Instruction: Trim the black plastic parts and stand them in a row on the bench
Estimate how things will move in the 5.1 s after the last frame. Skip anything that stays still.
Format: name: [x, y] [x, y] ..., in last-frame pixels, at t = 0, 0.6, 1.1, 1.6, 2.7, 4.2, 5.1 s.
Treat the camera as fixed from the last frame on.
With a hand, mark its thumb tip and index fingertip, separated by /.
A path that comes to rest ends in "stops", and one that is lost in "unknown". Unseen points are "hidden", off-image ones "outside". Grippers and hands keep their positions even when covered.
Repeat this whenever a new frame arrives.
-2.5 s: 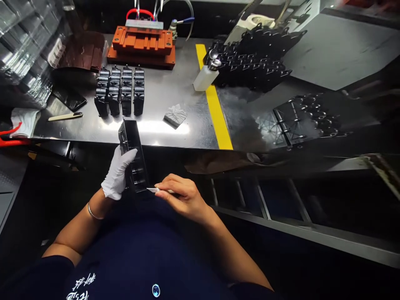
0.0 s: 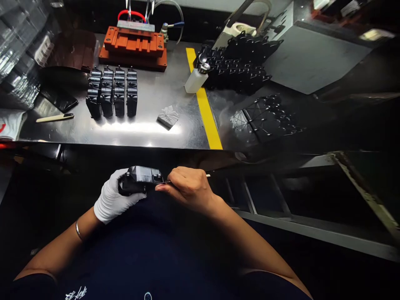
black plastic ribbed part: [141, 180] [144, 185] [137, 187] hidden [137, 195] [132, 162] [127, 180]
slim trimming knife: [182, 179] [182, 183] [179, 184] [177, 191] [172, 183] [166, 172] [158, 172]
left hand: [142, 195]/[129, 171] [144, 200]/[134, 174] [132, 192]/[134, 178] unknown
right hand: [155, 187]/[172, 188] [159, 197]/[176, 195] [165, 183]/[166, 189] [162, 196]/[181, 202] [153, 206]/[169, 189] [151, 169]/[160, 180] [155, 170]/[154, 172]

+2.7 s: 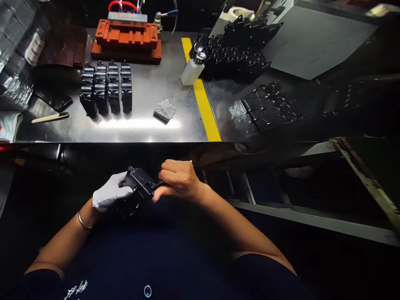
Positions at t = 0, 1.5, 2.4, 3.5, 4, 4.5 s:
black plastic ribbed part: [136, 191] [130, 159] [125, 176] [125, 168] [125, 172] [136, 189]
slim trimming knife: [169, 177] [164, 166] [156, 167] [159, 194] [160, 184] [183, 173]
left hand: [136, 190]/[140, 182] [112, 162]/[106, 153] [127, 175]/[133, 171] [133, 183]/[133, 162] [131, 176]/[133, 164] unknown
right hand: [150, 201]/[167, 184] [148, 164]/[158, 175] [153, 166]/[152, 168] [145, 214]/[160, 203] [146, 196]/[159, 193] [166, 179]/[162, 158]

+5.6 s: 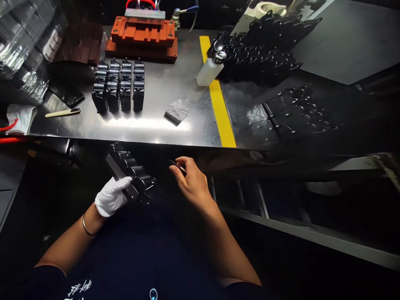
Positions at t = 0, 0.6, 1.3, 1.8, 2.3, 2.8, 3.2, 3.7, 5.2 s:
black plastic ribbed part: [130, 172] [133, 175] [137, 180] [141, 187] [130, 169] [139, 174] [135, 175] [135, 176] [116, 167]
slim trimming knife: [179, 167] [169, 192] [182, 170] [179, 180] [167, 173] [166, 177] [171, 183] [172, 185] [168, 187]
left hand: [132, 177]/[138, 169] [134, 184]/[142, 172] [131, 178]/[137, 173] [138, 182]/[146, 180] [132, 172]/[133, 169] [136, 174]/[139, 171] [132, 175]/[137, 171] [134, 178]/[138, 173] [138, 178]/[134, 164]
right hand: [170, 168]/[171, 169] [150, 207]/[168, 198] [160, 174]/[165, 175] [168, 191]/[176, 198] [160, 171]/[152, 173] [164, 173]/[155, 175] [164, 182]/[155, 179] [163, 183]/[156, 181] [158, 183]/[156, 195]

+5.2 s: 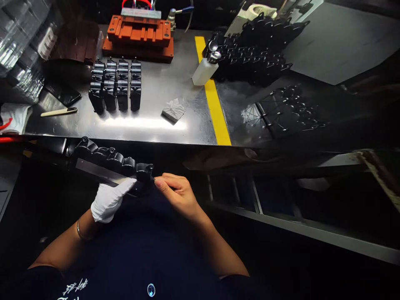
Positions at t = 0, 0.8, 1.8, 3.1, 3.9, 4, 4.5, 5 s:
black plastic ribbed part: [114, 165] [118, 167] [131, 175] [122, 199] [132, 191] [134, 195] [140, 204] [139, 209]
slim trimming knife: [166, 184] [174, 180] [185, 177] [157, 182] [167, 177] [167, 181] [170, 188] [167, 177]
left hand: [137, 176]/[132, 163] [136, 174]/[136, 174] [143, 177]/[145, 176] [133, 170]/[135, 180] [134, 174]/[125, 187] [137, 176]/[123, 188] [145, 184]/[124, 192] [145, 189]/[125, 194]
right hand: [156, 180]/[154, 193] [157, 174]/[154, 179] [158, 188]/[168, 193] [145, 183]/[143, 185] [158, 168]/[150, 168] [158, 176]/[148, 173] [157, 191]/[151, 189] [156, 179]/[156, 180]

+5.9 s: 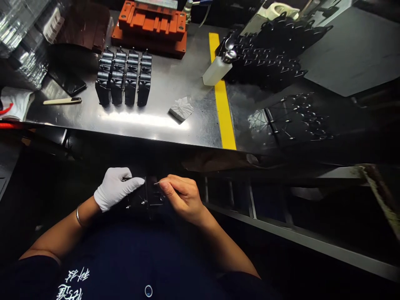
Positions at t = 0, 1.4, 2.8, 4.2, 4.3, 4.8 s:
black plastic ribbed part: [143, 197] [145, 204] [143, 184] [152, 189] [152, 187] [148, 187]
slim trimming knife: [169, 184] [176, 197] [184, 177] [179, 190] [179, 186] [178, 178]
left hand: [144, 178]/[125, 187] [148, 183]/[126, 187] [141, 166]/[139, 179] [147, 172]/[134, 184] [147, 171]/[134, 183] [146, 166]/[133, 182]
right hand: [161, 183]/[159, 194] [169, 199]/[177, 213] [175, 172]/[171, 177] [179, 204]/[178, 212] [178, 209]/[175, 205] [175, 179]/[173, 182]

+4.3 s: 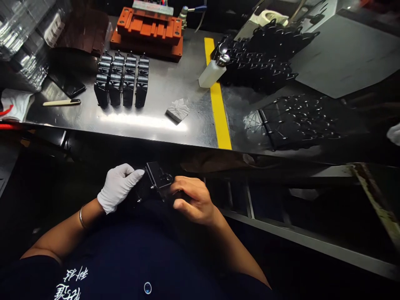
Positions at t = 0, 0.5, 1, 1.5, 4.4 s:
black plastic ribbed part: [149, 185] [145, 184] [142, 182] [140, 180] [154, 79]
slim trimming knife: [175, 184] [174, 176] [173, 169] [175, 169] [297, 127]
black plastic ribbed part: [274, 123] [274, 123] [274, 123] [274, 123] [286, 93]
left hand: [144, 170]/[132, 182] [144, 165]/[131, 181] [141, 163]/[140, 179] [138, 162]/[142, 175] [158, 125]/[154, 118]
right hand: [174, 206]/[171, 202] [171, 178]/[169, 180] [169, 170]/[166, 174] [168, 167]/[164, 170] [269, 122]/[270, 129]

